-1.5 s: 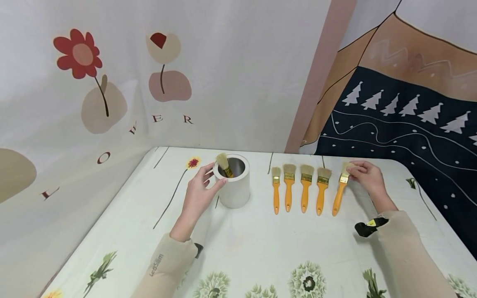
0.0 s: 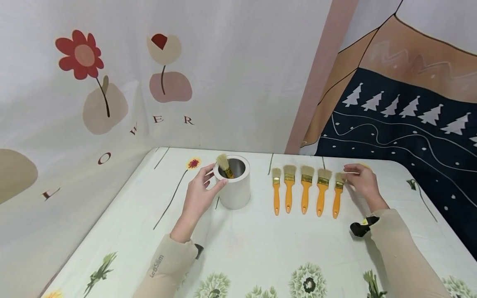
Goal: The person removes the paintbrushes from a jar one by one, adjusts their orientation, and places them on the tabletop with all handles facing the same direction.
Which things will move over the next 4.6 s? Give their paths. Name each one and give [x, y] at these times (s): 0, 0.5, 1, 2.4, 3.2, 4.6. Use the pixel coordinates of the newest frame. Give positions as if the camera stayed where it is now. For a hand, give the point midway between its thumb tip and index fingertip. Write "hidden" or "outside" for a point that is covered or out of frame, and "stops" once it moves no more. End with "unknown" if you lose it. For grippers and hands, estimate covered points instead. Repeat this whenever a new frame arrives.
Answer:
right hand: [339, 170] [330, 161] [310, 153] [261, 149] [228, 152] [216, 165]

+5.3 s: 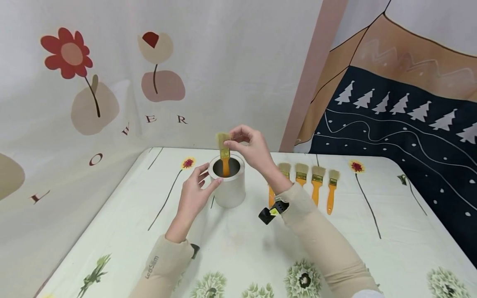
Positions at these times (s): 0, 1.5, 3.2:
paintbrush with orange handle: [225, 158] [284, 134] [344, 169]
right hand: [220, 140] [290, 113] [348, 147]

